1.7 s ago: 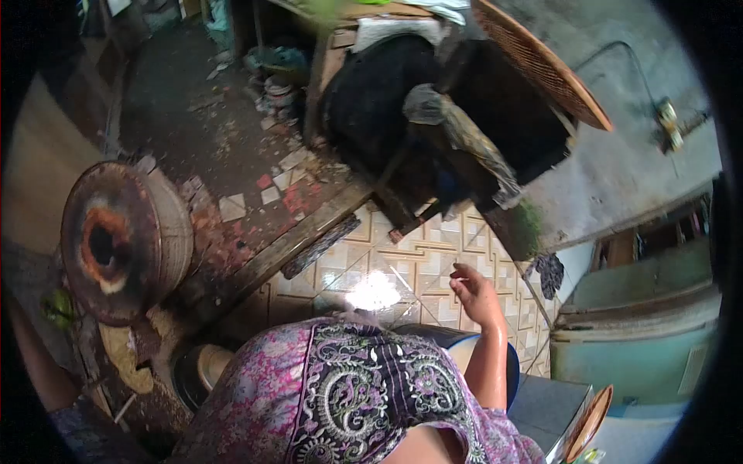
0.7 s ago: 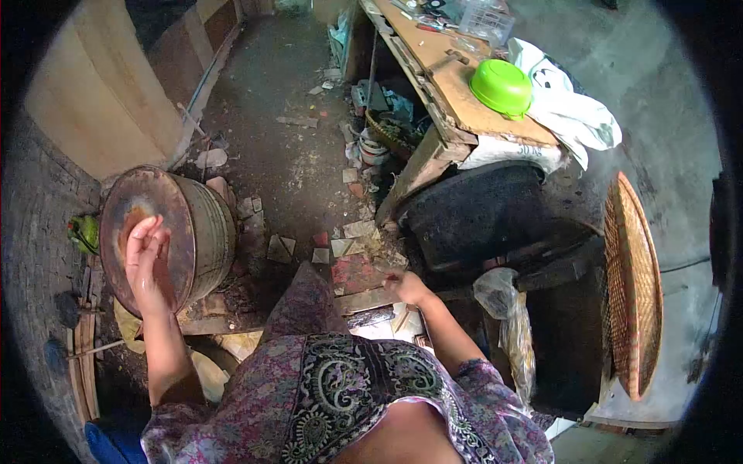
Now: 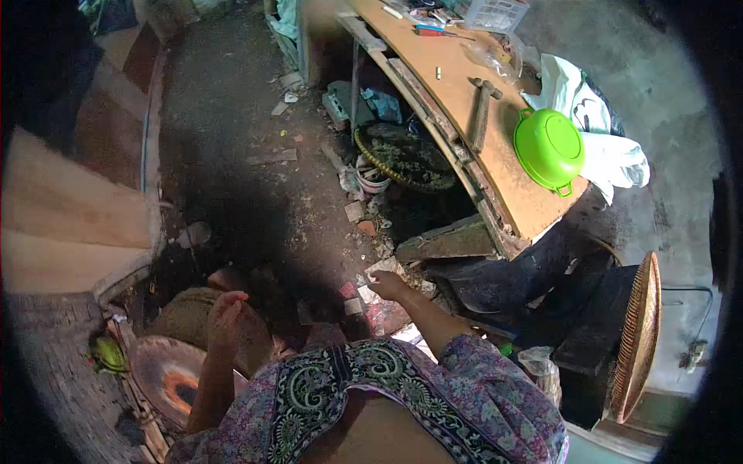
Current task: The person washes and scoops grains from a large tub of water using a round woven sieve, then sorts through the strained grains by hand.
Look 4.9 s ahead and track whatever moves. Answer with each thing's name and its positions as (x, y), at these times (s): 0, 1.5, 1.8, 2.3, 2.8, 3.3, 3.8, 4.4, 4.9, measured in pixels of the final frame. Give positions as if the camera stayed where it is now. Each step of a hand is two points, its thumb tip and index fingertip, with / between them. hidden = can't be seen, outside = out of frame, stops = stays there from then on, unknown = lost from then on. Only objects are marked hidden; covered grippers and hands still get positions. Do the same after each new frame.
yellow-rimmed woven basket of grain husks: (406, 157) (406, 157) (406, 157) (406, 157) (406, 157) (406, 157) (396, 148) (378, 166) (372, 184)
left hand: (236, 303)/(240, 297) (414, 57)/(420, 43) (415, 51)/(419, 34) (415, 47)/(420, 34) (416, 47)/(420, 37) (358, 81)/(358, 68) (370, 151)/(364, 159) (337, 176)/(339, 171) (333, 164)/(332, 161)
right hand: (367, 288)/(371, 277) (499, 144)/(501, 141) (503, 140)/(505, 135) (502, 139)/(506, 132) (502, 138)/(506, 133) (380, 161)/(388, 152) (395, 173)/(396, 171) (361, 182)/(365, 177) (405, 227)/(405, 234)

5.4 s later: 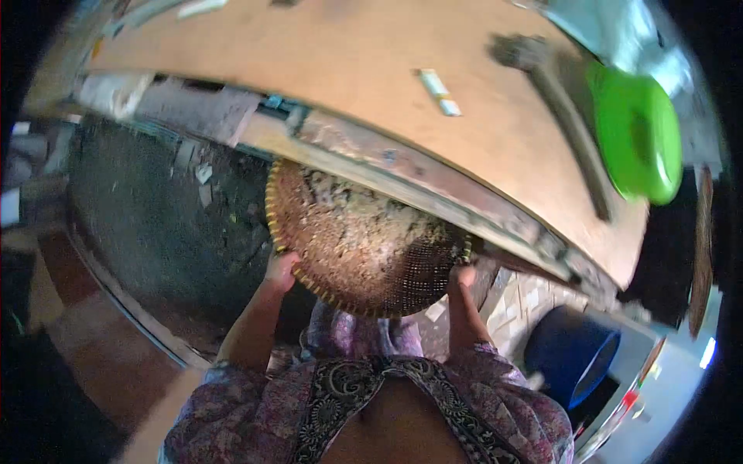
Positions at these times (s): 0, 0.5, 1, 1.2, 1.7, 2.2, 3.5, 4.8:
yellow-rimmed woven basket of grain husks: (369, 230) (375, 231) (429, 295) (451, 290) (466, 258) stops
left hand: (301, 265)/(302, 258) (300, 227)/(307, 221) (423, 280)/(431, 268) (452, 272)/(457, 262) (368, 247)/(382, 236) (601, 249)/(642, 239) (534, 175)/(559, 136) (588, 298)/(589, 286)
right hand: (456, 258)/(462, 263) (429, 310)/(427, 317) (438, 376)/(431, 379) (464, 368)/(457, 371) (420, 340)/(419, 339) (380, 427)/(384, 424) outside (527, 440)/(526, 442)

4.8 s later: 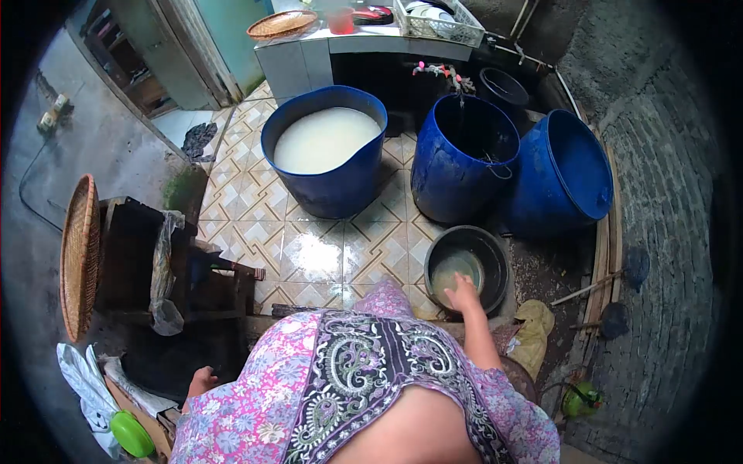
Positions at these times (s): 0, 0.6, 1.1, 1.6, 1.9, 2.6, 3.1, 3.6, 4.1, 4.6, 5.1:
red-rimmed round woven sieve: (282, 24) (282, 24) (282, 24) (282, 24) (282, 24) (274, 39) (295, 86) (334, 154) (317, 126) (331, 144) (311, 135)
left hand: (214, 374)/(208, 374) (283, 310)/(283, 312) (292, 216)/(291, 217) (279, 189)/(273, 196) (277, 165)/(268, 172) stops
right hand: (446, 292)/(459, 274) (469, 238)/(473, 227) (447, 186)/(450, 183) (330, 95)/(328, 79) (296, 54)/(289, 39) (281, 33)/(280, 30) (320, 76)/(315, 76) (362, 146)/(363, 145) (300, 144)/(298, 144) (349, 128)/(350, 124) (298, 159)/(293, 157)

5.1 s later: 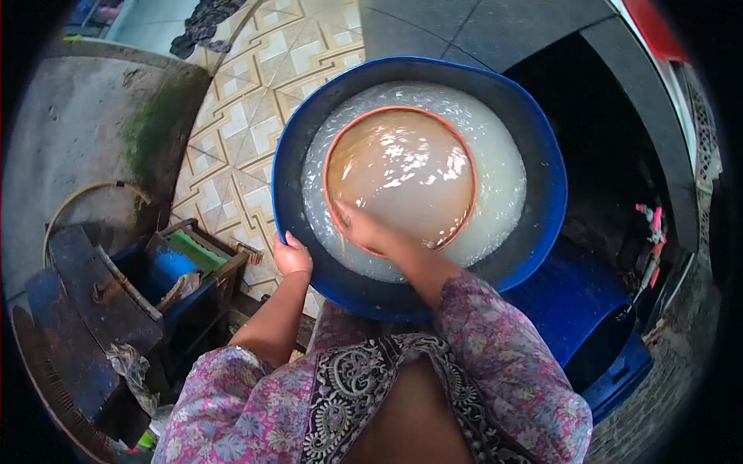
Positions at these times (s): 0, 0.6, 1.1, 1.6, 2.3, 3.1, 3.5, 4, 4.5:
red-rimmed round woven sieve: (399, 182) (401, 179) (429, 202) (479, 163) (423, 162) (476, 161) (446, 154) (423, 200) (480, 164)
left hand: (288, 232)/(283, 230) (359, 137)/(348, 110) (360, 181)/(357, 169) (404, 156)/(406, 146) (344, 140)/(344, 130) (398, 147)/(397, 138) (370, 124)/(371, 113) (345, 194)/(343, 188) (402, 148)/(400, 141)
right hand: (347, 226)/(340, 204) (417, 252)/(426, 249) (484, 240)/(511, 234) (531, 210)/(542, 200) (466, 217)/(478, 211) (526, 209)/(539, 200) (479, 211)/(492, 207) (475, 236)/(487, 224) (529, 212)/(541, 204)

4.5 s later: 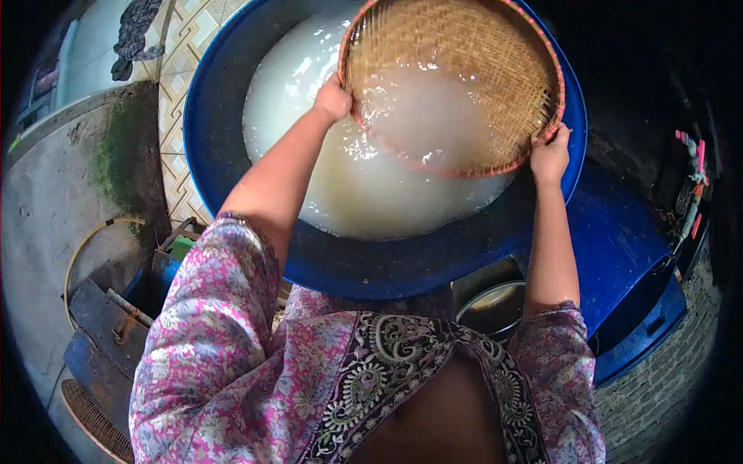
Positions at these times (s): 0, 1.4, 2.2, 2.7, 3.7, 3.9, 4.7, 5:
red-rimmed round woven sieve: (452, 84) (443, 90) (369, 146) (436, 113) (372, 141) (384, 152) (458, 87) (401, 100)
left hand: (349, 88)/(347, 79) (344, 103)/(342, 93) (282, 162)/(278, 151) (343, 139)/(344, 130) (294, 172)/(291, 161) (302, 188)/(297, 175) (360, 87)/(357, 76) (312, 114)/(307, 102)
right hand: (536, 138)/(550, 125) (534, 133)/(548, 120) (450, 172)/(462, 157) (532, 139)/(538, 124) (463, 162)/(470, 145) (473, 169)/(482, 151) (544, 135)/(561, 124) (488, 145)/(501, 130)

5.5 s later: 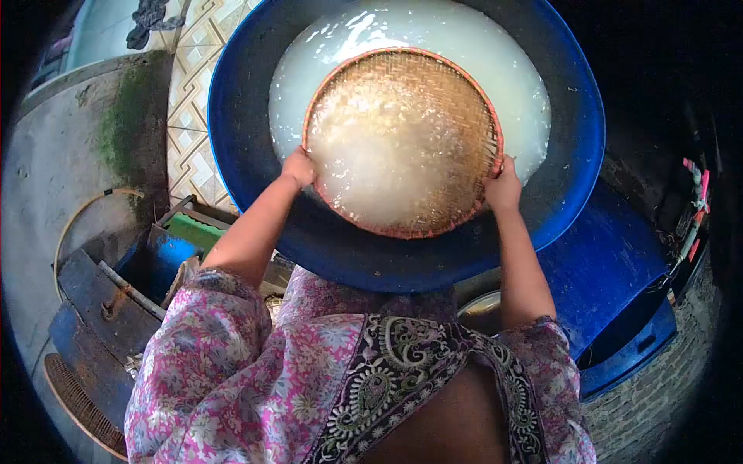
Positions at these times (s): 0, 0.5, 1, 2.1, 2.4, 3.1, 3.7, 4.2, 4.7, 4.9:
red-rimmed round woven sieve: (403, 143) (480, 120) (449, 92) (479, 119) (489, 98) (396, 128) (475, 125) (458, 81) (391, 117) (397, 135)
left hand: (313, 161)/(308, 154) (389, 127)/(387, 120) (348, 93)/(349, 80) (389, 128)/(384, 121) (395, 89)/(389, 77) (302, 141)/(297, 134) (384, 132)/(379, 126) (357, 75)/(354, 64) (298, 127)/(292, 117) (303, 153)/(298, 142)
right hand: (492, 175)/(499, 158) (560, 169)/(574, 153) (527, 144)/(543, 132) (561, 165)/(571, 153) (561, 155)/(577, 146) (480, 164)/(490, 149) (557, 165)/(566, 154) (530, 138)/(549, 129) (472, 155)/(482, 144) (480, 170)/(490, 157)

